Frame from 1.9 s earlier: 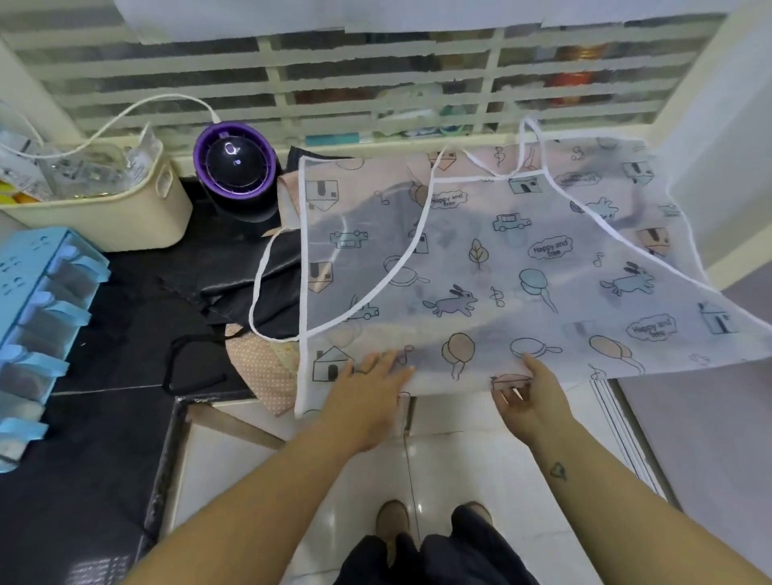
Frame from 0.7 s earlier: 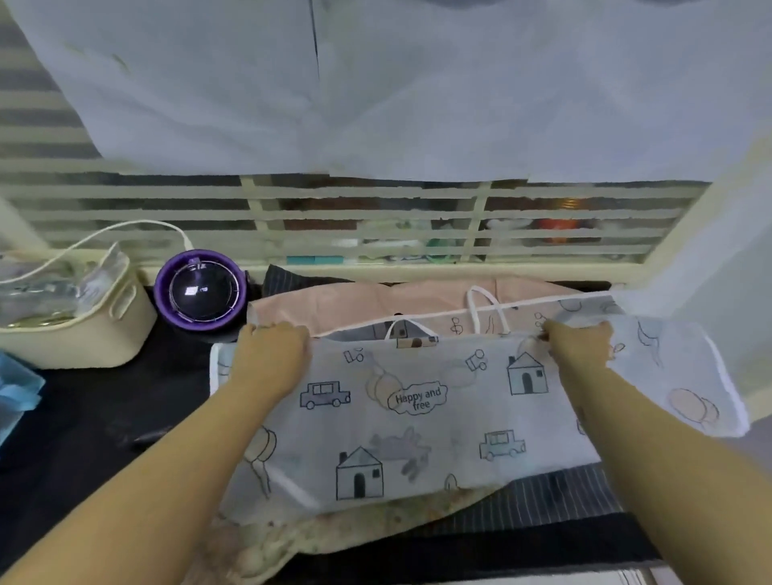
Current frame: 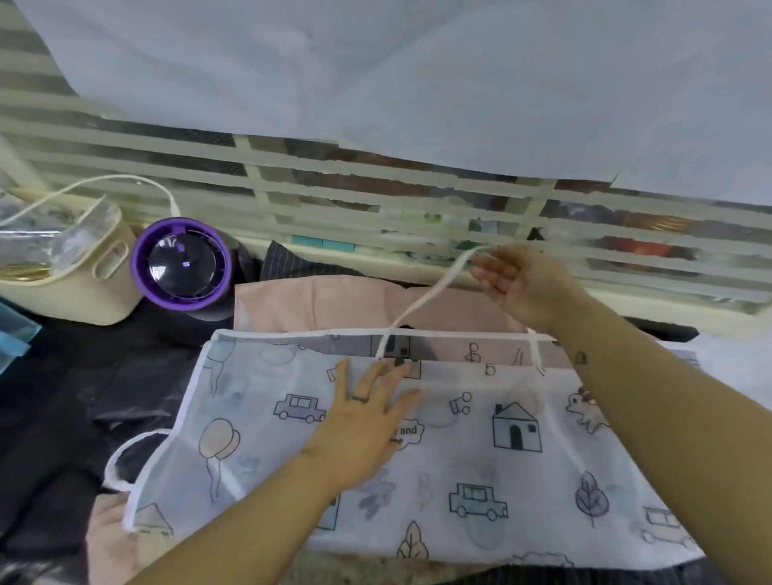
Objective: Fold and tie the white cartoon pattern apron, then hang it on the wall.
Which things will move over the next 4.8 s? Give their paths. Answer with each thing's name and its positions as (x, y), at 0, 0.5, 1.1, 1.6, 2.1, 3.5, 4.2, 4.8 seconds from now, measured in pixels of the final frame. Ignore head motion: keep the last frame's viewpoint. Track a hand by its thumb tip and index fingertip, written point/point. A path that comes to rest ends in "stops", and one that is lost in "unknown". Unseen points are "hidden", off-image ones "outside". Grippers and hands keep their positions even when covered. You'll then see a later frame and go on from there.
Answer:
white cartoon pattern apron: (440, 446) (450, 444) (440, 425) (446, 457) (446, 457) (413, 438) (421, 439) (432, 462)
left hand: (382, 461)/(400, 395) (382, 350)/(385, 349) (359, 324)/(353, 327) (370, 354)/(374, 337) (421, 402)/(415, 375) (521, 498)/(512, 439) (522, 509)/(515, 440) (262, 479)/(255, 425)
right hand: (496, 250)/(482, 256) (514, 387)/(520, 376) (519, 330)/(533, 338) (538, 362)/(541, 353) (526, 369)/(527, 352) (735, 567)/(761, 562) (724, 549)/(738, 523) (435, 562)/(452, 472)

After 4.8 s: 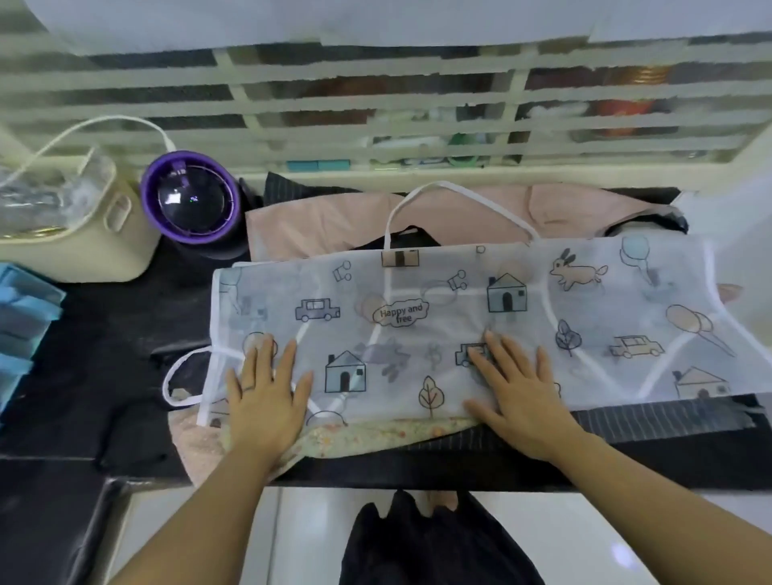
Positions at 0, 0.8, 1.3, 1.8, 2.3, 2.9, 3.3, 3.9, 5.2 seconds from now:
white cartoon pattern apron: (456, 332) (460, 326) (457, 364) (446, 347) (455, 344) (459, 349) (461, 345) (455, 341) (429, 341)
left hand: (310, 372)/(291, 338) (354, 386)/(361, 386) (349, 373)/(347, 378) (327, 324)/(317, 336) (430, 365)/(435, 339) (435, 364)/(431, 335) (446, 374)/(434, 329) (411, 386)/(404, 350) (225, 343)/(231, 330)
right hand: (472, 399)/(474, 341) (529, 373)/(529, 386) (521, 344)/(521, 352) (494, 305)/(508, 316) (494, 302)/(509, 309) (548, 303)/(556, 279) (511, 357)/(499, 326) (498, 356)/(475, 333) (475, 325)/(501, 335)

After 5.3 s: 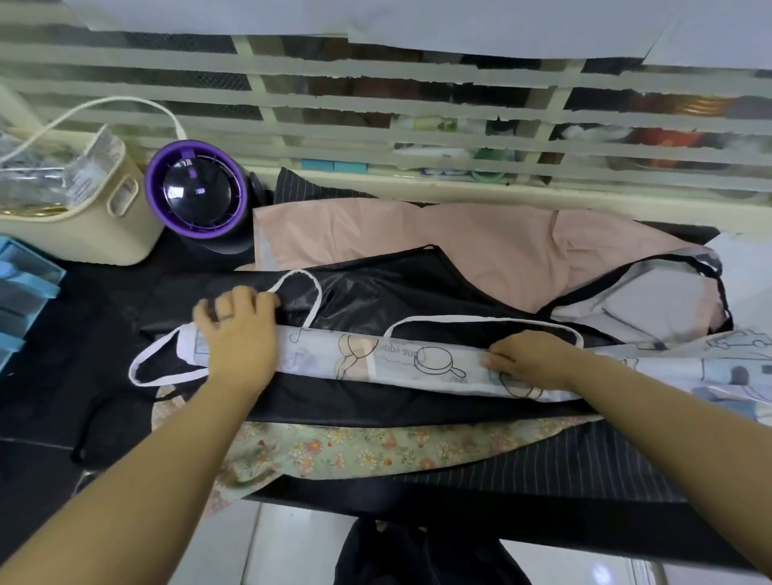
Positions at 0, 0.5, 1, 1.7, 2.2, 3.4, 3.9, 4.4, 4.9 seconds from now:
white cartoon pattern apron: (432, 365) (470, 371) (469, 373) (481, 374) (476, 373) (476, 374) (476, 372) (470, 370) (470, 361)
left hand: (243, 342)/(256, 316) (458, 383)/(450, 358) (478, 397)/(475, 341) (480, 397)/(471, 340) (482, 403)/(473, 342) (471, 395)/(464, 345) (466, 392)/(456, 349) (468, 390)/(457, 347) (447, 383)/(458, 350)
right hand: (480, 356)/(508, 369) (501, 385)/(528, 375) (689, 399)/(664, 388) (763, 402)/(742, 399) (764, 378)/(746, 395) outside/(721, 334) (697, 356)/(683, 386) (716, 369)/(696, 362) (669, 361)/(704, 331)

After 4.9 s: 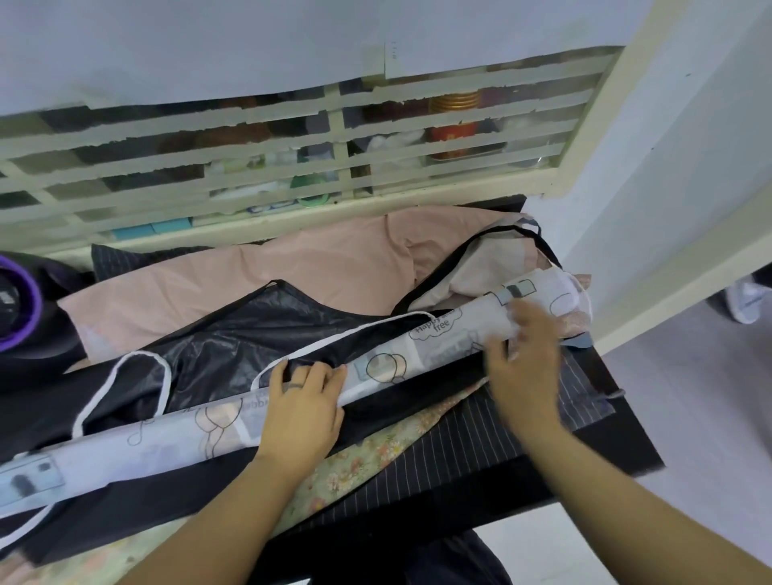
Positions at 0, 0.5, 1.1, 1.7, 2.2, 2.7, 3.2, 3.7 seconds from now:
white cartoon pattern apron: (347, 380) (330, 385) hidden hidden hidden outside outside outside
left hand: (331, 410)/(333, 374) (310, 379)/(299, 381) unknown
right hand: (493, 327)/(510, 292) (361, 341)/(367, 355) unknown

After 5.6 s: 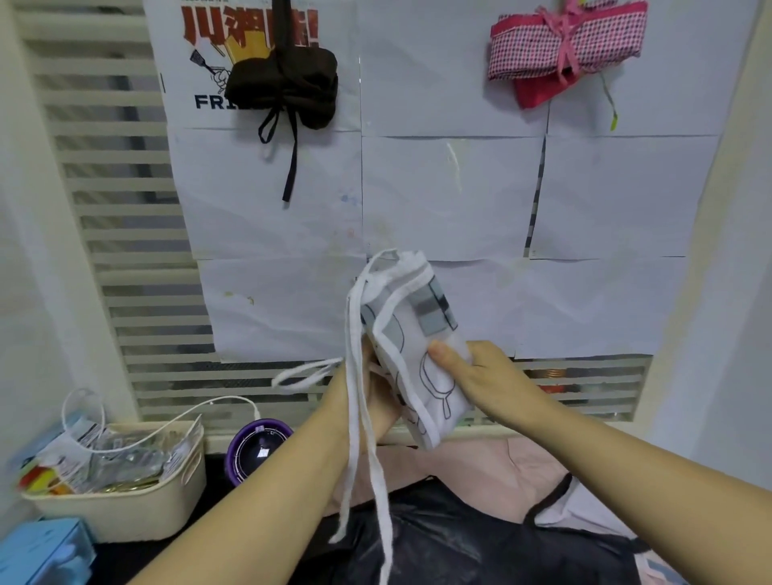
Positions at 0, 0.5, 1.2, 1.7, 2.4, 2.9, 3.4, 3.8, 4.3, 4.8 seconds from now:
white cartoon pattern apron: (416, 350) (397, 365) (453, 400) (436, 421) (439, 406) (446, 389) (445, 385) (421, 385) (441, 428) (434, 418)
left hand: (400, 329)/(407, 343) (395, 348)/(388, 332) (346, 334)/(325, 316) (389, 317)/(398, 354) (384, 309)/(408, 324) (405, 346)/(419, 344) (412, 340)/(434, 334) (417, 358)/(423, 335) (439, 394)/(455, 371) (426, 391)/(433, 365)
right hand: (430, 343)/(425, 383) (417, 343)/(441, 386) (441, 356)/(432, 350) (430, 385)/(415, 360) (438, 376)/(420, 350) (440, 355)/(426, 329) (448, 352)/(428, 336) (431, 363)/(430, 318) (416, 325)/(414, 314) (541, 251)/(542, 250)

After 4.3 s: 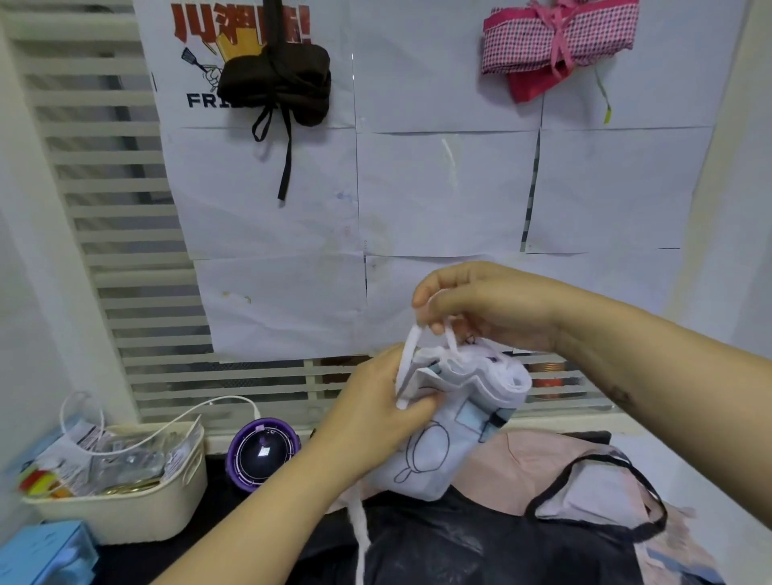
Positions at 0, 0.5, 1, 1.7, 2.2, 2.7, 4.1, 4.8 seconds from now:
white cartoon pattern apron: (440, 422) (433, 412) (396, 371) (394, 397) (400, 447) (388, 425) (405, 346) (445, 366)
left hand: (437, 389)/(453, 366) (424, 386)/(431, 359) (392, 343)/(387, 326) (384, 373)/(389, 362) (419, 412)/(428, 403) (386, 391)/(399, 365) (382, 299)/(373, 286) (392, 391)/(399, 402)
right hand: (414, 320)/(411, 310) (536, 245)/(537, 243) (470, 330)/(479, 344) (424, 325)/(419, 317) (420, 380)/(401, 377) (437, 323)/(422, 319) (406, 329)/(394, 330) (445, 356)/(424, 374)

